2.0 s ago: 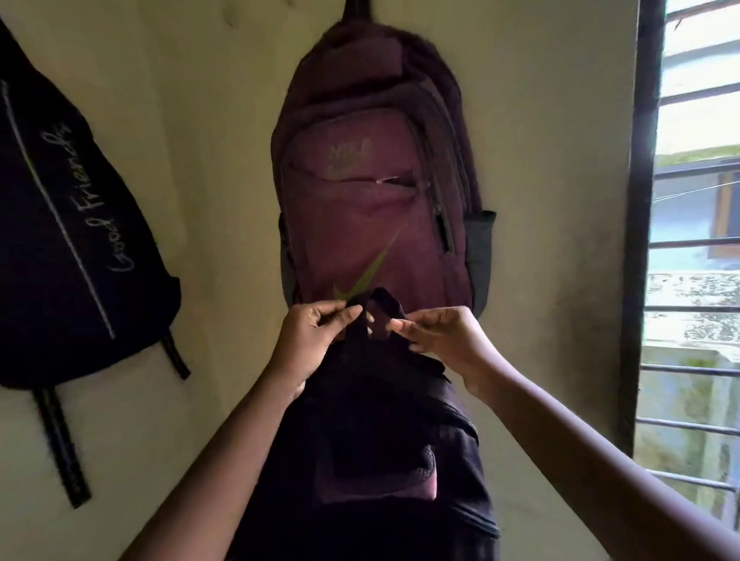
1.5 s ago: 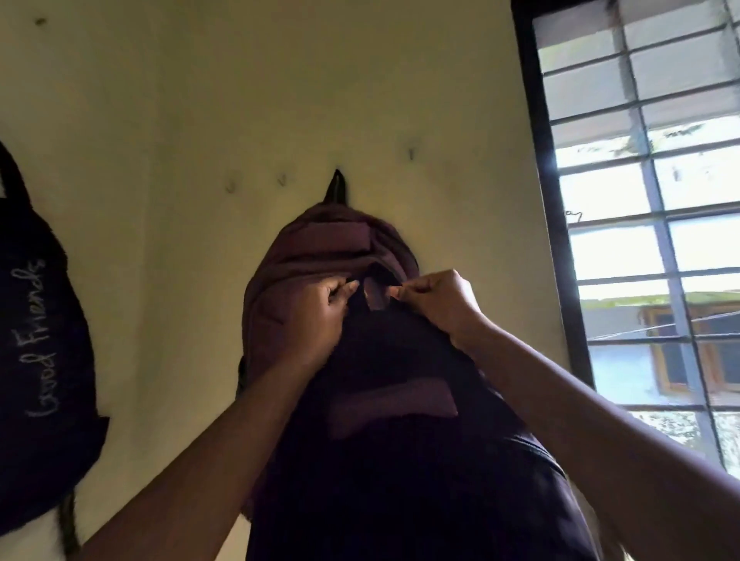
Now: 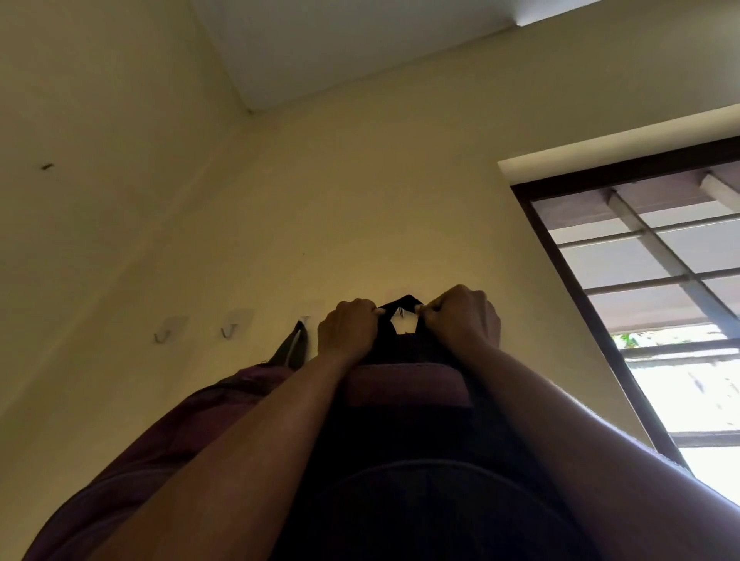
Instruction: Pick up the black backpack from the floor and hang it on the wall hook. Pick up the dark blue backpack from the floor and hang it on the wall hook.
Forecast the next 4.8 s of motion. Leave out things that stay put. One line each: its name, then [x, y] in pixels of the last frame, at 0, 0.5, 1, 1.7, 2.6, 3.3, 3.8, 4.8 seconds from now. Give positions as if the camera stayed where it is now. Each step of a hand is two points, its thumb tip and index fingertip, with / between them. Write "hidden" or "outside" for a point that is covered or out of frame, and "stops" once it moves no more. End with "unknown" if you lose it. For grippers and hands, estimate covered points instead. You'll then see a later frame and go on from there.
dark backpack with maroon patch: [422, 474] [424, 501] outside hidden hidden hidden hidden hidden
left hand: [378, 304]/[369, 319] [390, 329]/[376, 343] [363, 318]/[368, 336] unknown
right hand: [423, 306]/[430, 316] [413, 327]/[425, 337] [411, 330]/[414, 340] unknown

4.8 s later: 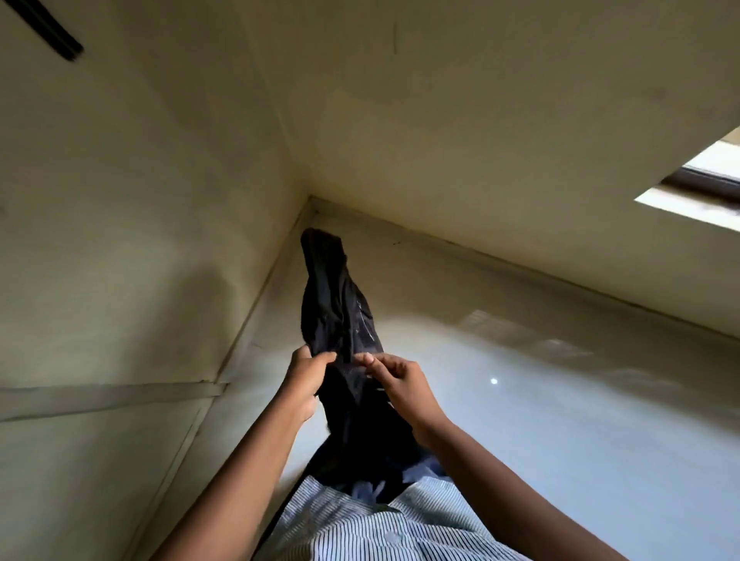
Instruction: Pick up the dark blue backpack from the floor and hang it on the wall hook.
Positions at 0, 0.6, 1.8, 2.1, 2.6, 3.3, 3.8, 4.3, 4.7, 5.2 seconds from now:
dark blue backpack with green zipper: [345, 347] [377, 314] [351, 341] [365, 330] [363, 350] [387, 306] [256, 80] outside outside hidden
left hand: [336, 356]/[334, 345] [393, 339]/[387, 330] [384, 242]/[351, 243] [354, 270]/[339, 278] [369, 309]/[366, 283] [361, 225]/[355, 220] outside unknown
right hand: [363, 360]/[352, 364] [390, 279]/[401, 307] [372, 264]/[387, 285] [402, 272]/[396, 283] [417, 273]/[428, 279] [372, 210]/[369, 204] outside unknown

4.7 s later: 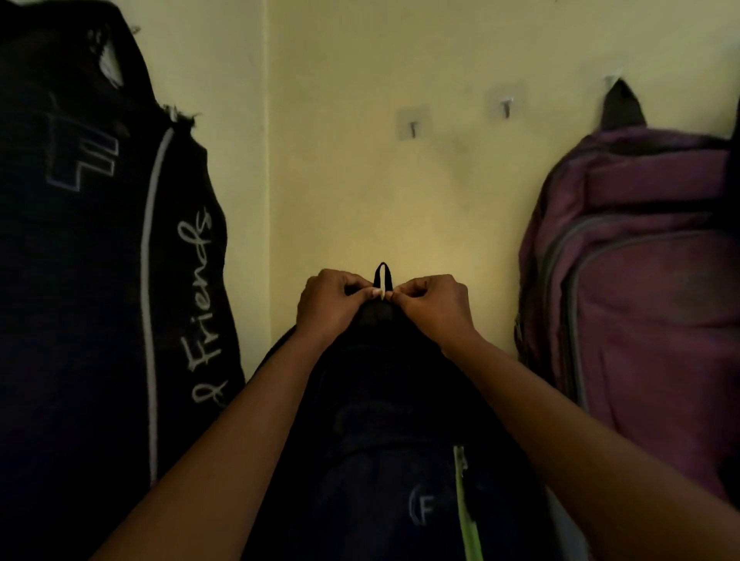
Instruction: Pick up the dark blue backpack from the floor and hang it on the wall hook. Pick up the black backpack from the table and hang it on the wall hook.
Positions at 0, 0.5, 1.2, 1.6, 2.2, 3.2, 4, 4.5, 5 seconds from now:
dark blue backpack with green zipper: [387, 463] [394, 325] [424, 263] [425, 259] [417, 270] [364, 323] stops
left hand: [379, 286]/[376, 286] [388, 198]/[385, 197] [420, 135]/[399, 137] [412, 138]/[381, 144] [406, 133]/[401, 150] [724, 375]/[692, 372] unknown
right hand: [389, 287]/[393, 289] [402, 198]/[403, 196] [424, 140]/[429, 138] [429, 140]/[445, 142] [430, 140]/[428, 143] unknown

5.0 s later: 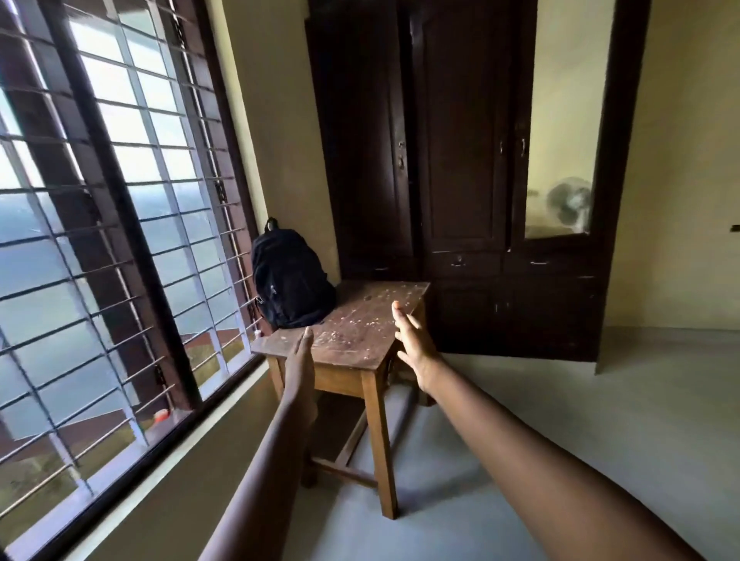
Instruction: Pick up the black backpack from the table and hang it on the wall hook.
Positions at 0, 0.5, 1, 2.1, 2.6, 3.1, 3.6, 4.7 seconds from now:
black Rbk backpack: [290, 278] [290, 278] [290, 278] [299, 284] [311, 300] [403, 388] [503, 554] hidden
left hand: [322, 324]/[320, 325] [346, 295]/[340, 298] [325, 269]/[322, 271] [291, 228]/[286, 236] [317, 233]/[298, 245] [389, 272]/[379, 277] [484, 421]/[483, 443] unknown
right hand: [392, 299]/[392, 308] [384, 274]/[381, 284] [347, 253]/[345, 260] [299, 232]/[296, 238] [317, 230]/[313, 234] [382, 263]/[377, 268] [470, 431]/[477, 445] unknown

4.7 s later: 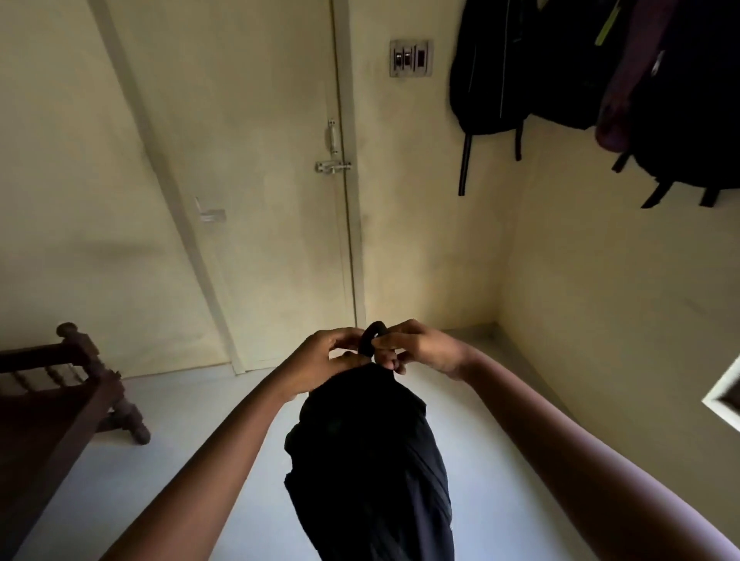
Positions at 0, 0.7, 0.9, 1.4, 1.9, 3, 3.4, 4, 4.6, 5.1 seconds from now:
black Rbk backpack: [370, 468] [397, 239] [403, 217] [467, 179] [552, 139] outside outside outside outside [673, 8]
left hand: [369, 357]/[379, 347] [401, 168]/[406, 175] [407, 153]/[412, 152] [472, 115]/[476, 115] [556, 41]/[563, 40] outside outside outside outside outside
right hand: [371, 344]/[387, 365] [414, 184]/[410, 191] [423, 155]/[421, 162] [489, 111]/[486, 116] [584, 39]/[581, 43] outside outside outside outside outside

